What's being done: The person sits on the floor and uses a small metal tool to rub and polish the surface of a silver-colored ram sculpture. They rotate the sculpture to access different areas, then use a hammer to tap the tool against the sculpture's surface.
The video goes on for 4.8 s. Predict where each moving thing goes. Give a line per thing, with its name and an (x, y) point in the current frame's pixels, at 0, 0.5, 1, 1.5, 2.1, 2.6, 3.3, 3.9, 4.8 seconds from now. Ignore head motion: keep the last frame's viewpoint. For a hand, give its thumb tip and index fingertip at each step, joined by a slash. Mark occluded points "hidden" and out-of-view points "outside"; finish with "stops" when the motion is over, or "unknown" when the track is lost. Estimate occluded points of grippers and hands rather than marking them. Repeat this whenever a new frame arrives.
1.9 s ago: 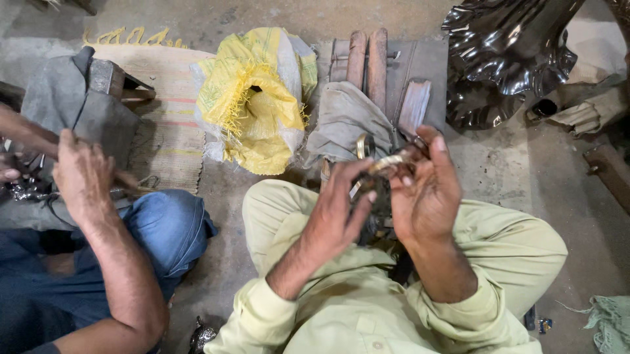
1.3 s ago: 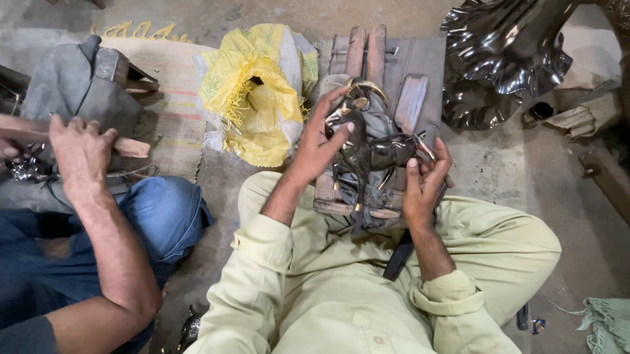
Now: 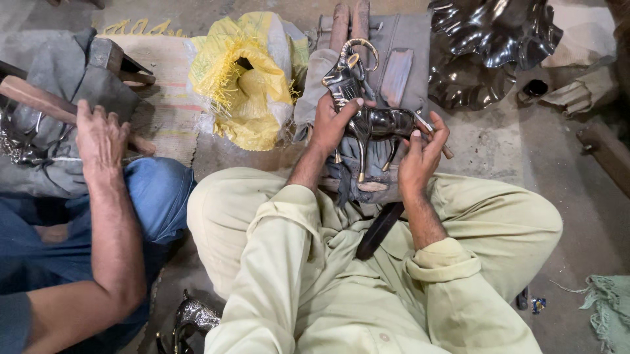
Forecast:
dark metal ram sculpture: (374, 121) (372, 122) (372, 123) (354, 131) stops
thin wooden-handled metal tool: (434, 135) (434, 136) (433, 135) (428, 131) (412, 109) (414, 111) (417, 128) (414, 110) (416, 124)
left hand: (358, 101)/(362, 98) (359, 101)/(361, 98) (350, 108)/(355, 108) (338, 110)/(345, 107) stops
right hand: (417, 133)/(434, 115) (416, 133)/(431, 116) (414, 135)/(430, 114) (406, 129)/(409, 120) (384, 114)/(388, 108) (389, 119)/(389, 113) (394, 135)/(390, 128) (387, 114)/(389, 108) (392, 129)/(389, 123)

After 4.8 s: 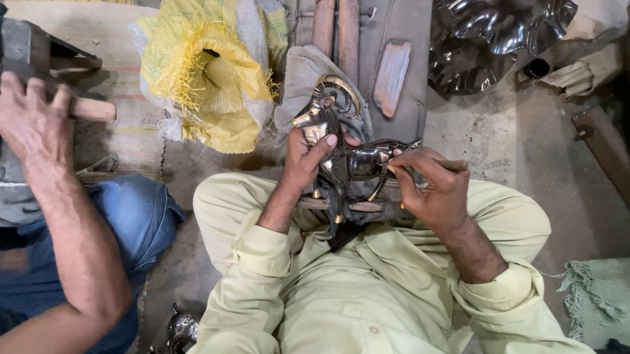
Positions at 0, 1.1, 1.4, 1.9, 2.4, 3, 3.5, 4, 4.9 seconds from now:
thin wooden-handled metal tool: (427, 165) (417, 122) (412, 121) (411, 122) (422, 128) (434, 146) (434, 160) stops
right hand: (398, 167)/(396, 162) (391, 144)/(391, 139) (388, 143)/(387, 137) (394, 145)/(391, 139) (400, 148)/(398, 142) (402, 156)/(401, 148) (404, 163)/(402, 156) (404, 170)/(402, 161) (406, 163)/(405, 159)

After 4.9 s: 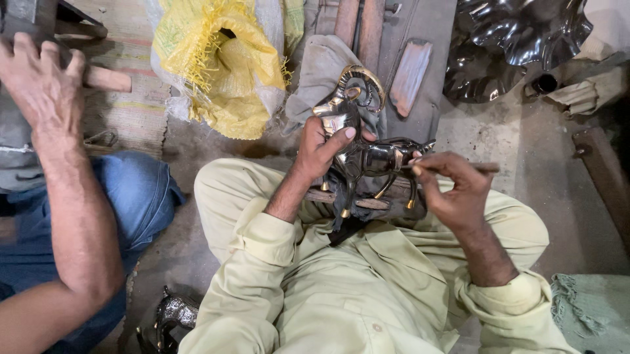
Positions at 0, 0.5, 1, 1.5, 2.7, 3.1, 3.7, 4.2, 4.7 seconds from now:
dark metal ram sculpture: (365, 157) (367, 156) (366, 157) (368, 156) (365, 158) (365, 159) (365, 160) (361, 177) (357, 144)
thin wooden-handled metal tool: (454, 167) (443, 123) (438, 126) (449, 132) (453, 167) (453, 172) (456, 175) (438, 213) (437, 194)
left hand: (352, 131)/(361, 127) (350, 131)/(359, 128) (354, 131)/(362, 130) (354, 129)/(363, 126) (350, 132)/(359, 128) (350, 132)/(359, 128) (351, 130)/(360, 127) (340, 147)/(347, 139) (368, 206)/(378, 192)
right hand: (421, 164)/(421, 160) (414, 139)/(415, 135) (414, 142)/(415, 137) (421, 145)/(421, 140) (420, 168)/(422, 159) (420, 172)/(420, 166) (425, 174)/(429, 168) (425, 207)/(418, 213) (438, 201)/(406, 203)

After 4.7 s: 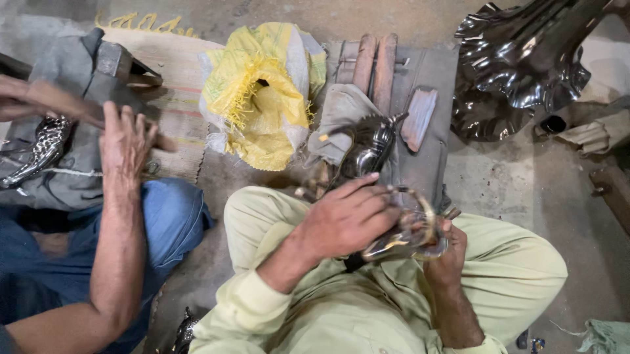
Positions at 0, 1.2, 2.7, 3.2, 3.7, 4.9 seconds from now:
dark metal ram sculpture: (372, 169) (358, 181) (407, 198) (368, 169) (378, 178) (376, 183)
thin wooden-handled metal tool: (446, 216) (428, 199) (479, 229) (434, 192) (475, 164) (454, 153)
light grey cloth: (344, 114) (355, 118) (378, 108) (387, 91) stops
left hand: (381, 220)/(390, 208) (340, 110)/(329, 83) (364, 118)/(340, 80) (369, 98)/(374, 88) (402, 141)/(409, 130) (399, 143)/(392, 126)
right hand: (446, 222)/(417, 225) (401, 205)/(407, 216) (469, 232)/(453, 232) (418, 191)/(403, 206) (447, 158)/(461, 147) (421, 155)/(424, 147)

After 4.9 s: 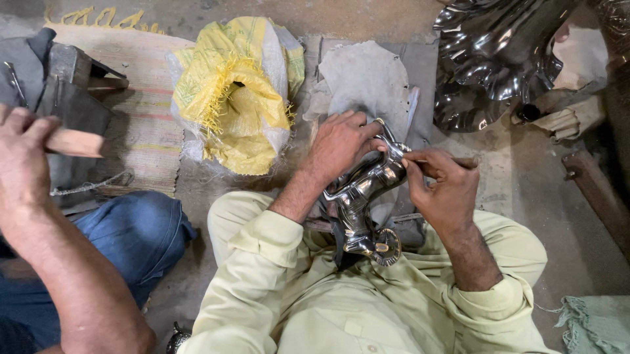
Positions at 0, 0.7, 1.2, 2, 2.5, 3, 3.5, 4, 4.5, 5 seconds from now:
thin wooden-handled metal tool: (440, 160) (439, 154) (440, 145) (451, 142) (459, 162) (456, 173) (454, 174) (452, 175) (455, 193) (440, 197)
left hand: (384, 150)/(376, 131) (384, 150)/(378, 128) (385, 149)/(376, 128) (387, 147)/(378, 128) (386, 146)/(378, 128) (384, 144)/(378, 128) (381, 144)/(376, 130) (381, 143)/(372, 131) (370, 134)/(356, 124) (356, 127)/(337, 121)
right hand: (408, 163)/(410, 155) (411, 166)/(409, 157) (418, 166)/(413, 159) (426, 166)/(424, 159) (429, 172)/(427, 167) (426, 174)/(429, 171) (424, 175)/(430, 173) (423, 176)/(427, 176) (431, 187)/(435, 186) (422, 188)/(419, 186)

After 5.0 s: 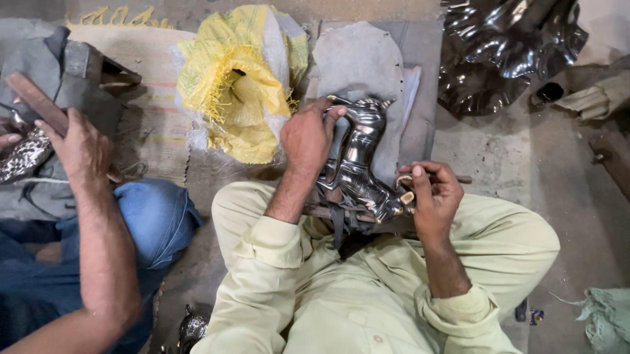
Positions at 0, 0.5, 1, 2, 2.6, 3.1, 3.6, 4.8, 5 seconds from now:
dark metal ram sculpture: (357, 159) (367, 145) (367, 145) (359, 146) (358, 147) (354, 145) stops
thin wooden-handled metal tool: (436, 177) (440, 205) (405, 185) (336, 144) (337, 161) (333, 160) stops
two-pronged metal divider: hidden hidden hidden (581, 262) (394, 156) (390, 154) (356, 126) (351, 140) (352, 131)
left hand: (346, 106)/(328, 101) (402, 190)/(400, 165) (367, 182)/(367, 179) (357, 166)/(345, 134) (356, 157)/(338, 131) (355, 153)/(335, 133) (353, 152)/(334, 135) (333, 161)/(332, 137) (327, 163)/(332, 134)
right hand: (418, 167)/(415, 166) (419, 220)/(467, 184) (570, 257)/(575, 251) (578, 247)/(558, 252) (386, 166)/(392, 140) (382, 165)/(389, 145) (377, 136)/(359, 138) (374, 167)/(371, 165) (375, 165)/(369, 149)

